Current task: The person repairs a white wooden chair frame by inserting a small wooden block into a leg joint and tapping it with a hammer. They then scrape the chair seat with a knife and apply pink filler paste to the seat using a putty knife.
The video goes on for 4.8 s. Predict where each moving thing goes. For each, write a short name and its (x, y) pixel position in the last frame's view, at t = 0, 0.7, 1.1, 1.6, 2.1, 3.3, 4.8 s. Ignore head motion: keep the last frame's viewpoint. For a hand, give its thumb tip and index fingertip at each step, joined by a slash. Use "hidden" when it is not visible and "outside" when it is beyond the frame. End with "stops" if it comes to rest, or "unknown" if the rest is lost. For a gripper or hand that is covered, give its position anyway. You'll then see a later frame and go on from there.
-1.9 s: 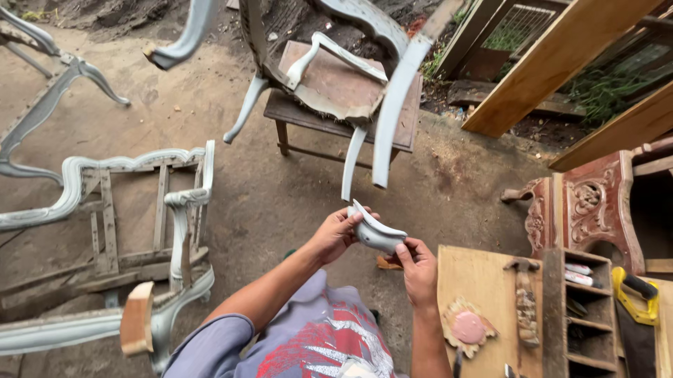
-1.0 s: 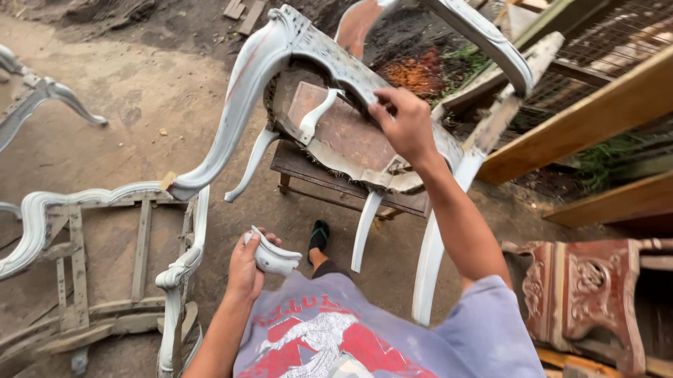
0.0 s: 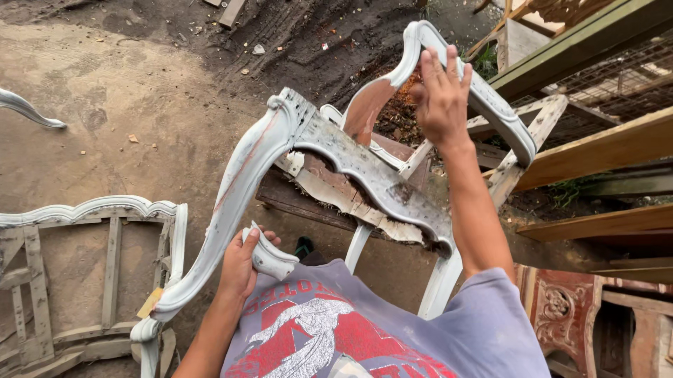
small curved white wooden piece: (270, 256) (319, 254) (395, 115) (368, 111) (369, 120) hidden outside
left hand: (256, 231)/(262, 230) (323, 250)/(330, 237) (324, 263)/(319, 220) (325, 141)/(324, 109) (382, 122)/(362, 89) (516, 360)/(515, 375) outside
right hand: (403, 86)/(407, 59) (331, 275)/(325, 244) (394, 132)/(404, 109) (366, 122)/(393, 99) (397, 150)/(419, 125) outside outside

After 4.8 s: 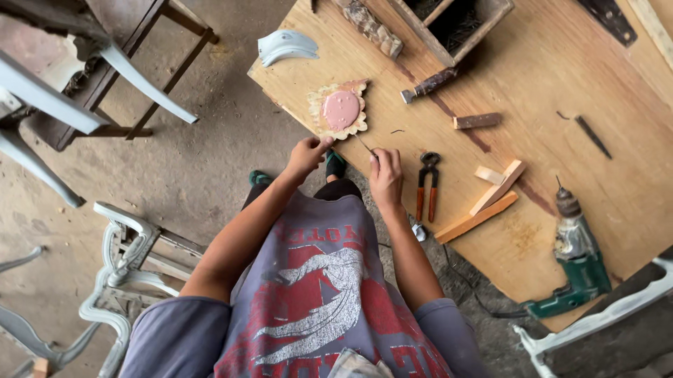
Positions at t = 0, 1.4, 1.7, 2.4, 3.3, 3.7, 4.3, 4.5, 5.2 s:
scalloped wooden palette with pink filler: (340, 109) outside outside outside outside outside outside outside outside
black-handled putty knife: (369, 150) hidden outside outside outside outside outside outside outside
left hand: (328, 139)/(323, 148) (77, 209)/(89, 195) outside outside outside outside outside outside outside

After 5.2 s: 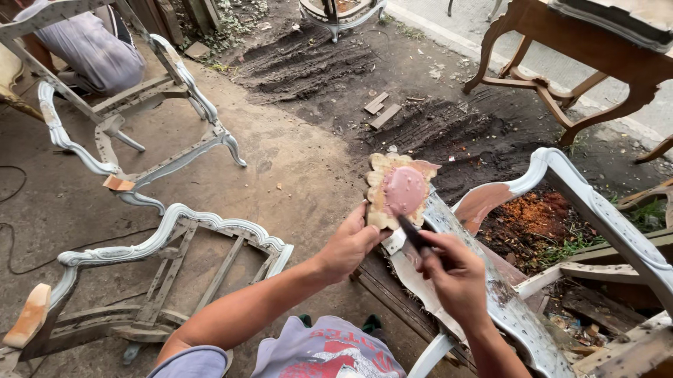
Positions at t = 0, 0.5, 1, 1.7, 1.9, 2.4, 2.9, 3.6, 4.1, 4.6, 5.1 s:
scalloped wooden palette with pink filler: (400, 190) (319, 177) (316, 186) (296, 174) (304, 170) (302, 176) (326, 174) (322, 174) (323, 173) (396, 160) (412, 177)
black-handled putty knife: (413, 235) (504, 222) (503, 214) (507, 208) (522, 203) (523, 206) (517, 215) (534, 209) (539, 207) (526, 209) (523, 206)
left hand: (378, 226)/(387, 203) (301, 206)/(312, 190) (296, 212)/(308, 197) (278, 202)/(292, 191) (283, 200)/(296, 187) (279, 205)/(288, 185) (304, 200)/(311, 177) (299, 200)/(307, 179) (300, 199)/(307, 187) (370, 183)/(382, 170) (385, 197)/(397, 184)
right hand: (426, 251)/(424, 232) (508, 242)/(509, 227) (508, 233)/(509, 219) (512, 223)/(519, 210) (527, 219)/(530, 205) (529, 223)/(531, 210) (521, 238)/(522, 222) (538, 233)/(538, 214) (541, 228)/(540, 212) (533, 234)/(532, 217) (531, 230)/(530, 213)

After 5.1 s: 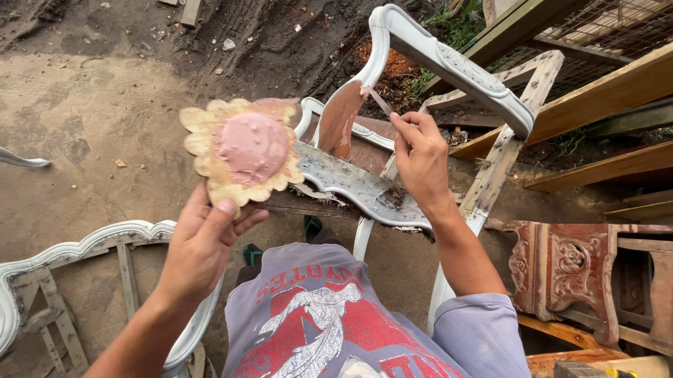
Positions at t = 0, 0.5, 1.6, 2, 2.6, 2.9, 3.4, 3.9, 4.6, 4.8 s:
scalloped wooden palette with pink filler: (246, 148) (265, 169) (258, 185) (260, 187) (261, 185) (258, 183) (252, 184) (248, 185) (250, 171) (242, 165)
black-handled putty knife: (385, 107) (380, 104) (383, 93) (377, 113) (384, 108) (374, 112) (374, 99) (368, 102) (317, 193) (296, 198)
left hand: (226, 199)/(234, 164) (239, 214)/(250, 179) (231, 233)/(243, 196) (234, 234)/(245, 198) (234, 231)/(245, 194) (231, 229)/(242, 193) (225, 231)/(240, 198) (220, 231)/(236, 199) (228, 222)/(236, 186) (225, 221)/(232, 183)
right hand: (401, 131)/(394, 113) (397, 127)/(389, 110) (395, 119)/(388, 101) (393, 133)/(386, 115) (400, 132)/(394, 114) (389, 133)/(383, 116) (389, 120)/(380, 103) (382, 126)/(376, 106) (344, 209)/(330, 195) (325, 218)/(310, 204)

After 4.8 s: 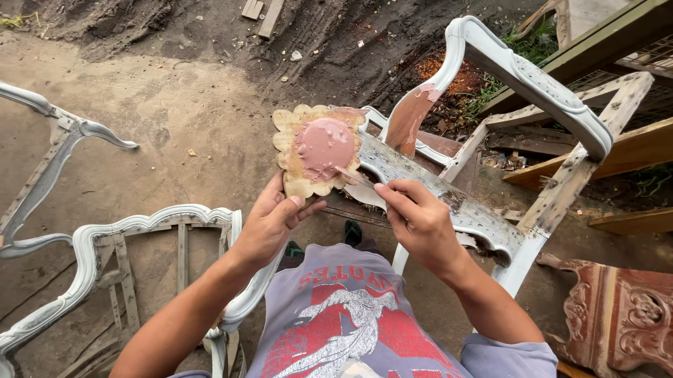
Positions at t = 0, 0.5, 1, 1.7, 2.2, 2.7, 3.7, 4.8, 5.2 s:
scalloped wooden palette with pink filler: (320, 149) (322, 158) (285, 175) (326, 182) (330, 176) (332, 172) (337, 168) (332, 165) (328, 161)
black-handled putty knife: (365, 183) (390, 178) (440, 116) (460, 107) (440, 136) (450, 111) (448, 121) (437, 140) (439, 159)
left hand: (299, 196)/(307, 164) (297, 206)/(303, 167) (270, 227)/(275, 190) (315, 233)/(311, 198) (318, 223)/(315, 190) (318, 223)/(315, 190) (324, 216)/(320, 183) (323, 212)/(318, 181) (322, 212)/(316, 178)
right hand: (388, 205)/(378, 189) (409, 188)/(401, 174) (447, 142)/(445, 124) (472, 133)/(467, 112) (452, 151)/(444, 137) (467, 135)/(460, 117) (464, 142)/(458, 126) (464, 162)/(449, 145) (469, 176)/(452, 160)

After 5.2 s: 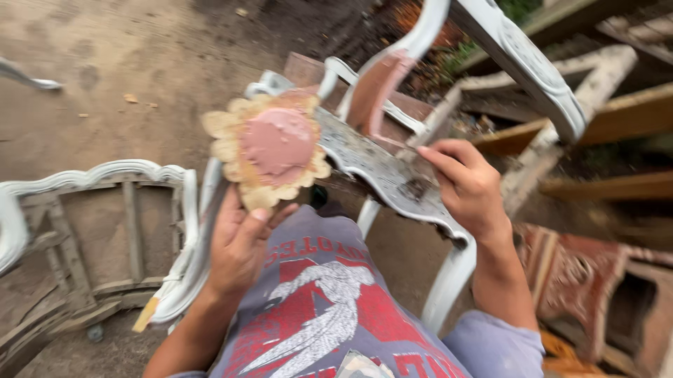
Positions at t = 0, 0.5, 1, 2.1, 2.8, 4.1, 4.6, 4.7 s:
scalloped wooden palette with pink filler: (271, 145) (267, 135) (270, 143) (255, 155) (261, 153) (254, 160) stops
black-handled putty knife: (405, 147) (310, 172) (398, 120) (406, 80) (402, 85) (395, 92) (407, 46) (411, 51)
left hand: (263, 209)/(258, 165) (266, 203)/(254, 154) (266, 205)/(258, 162) (252, 219)/(242, 173) (256, 218)/(244, 171) (251, 222)/(238, 177) stops
right hand: (435, 169)/(419, 150) (344, 192)/(324, 177) (415, 149)/(410, 130) (422, 112)/(417, 89) (420, 115)/(412, 94) (421, 114)/(405, 96) (427, 77)/(413, 59) (429, 82)/(418, 62)

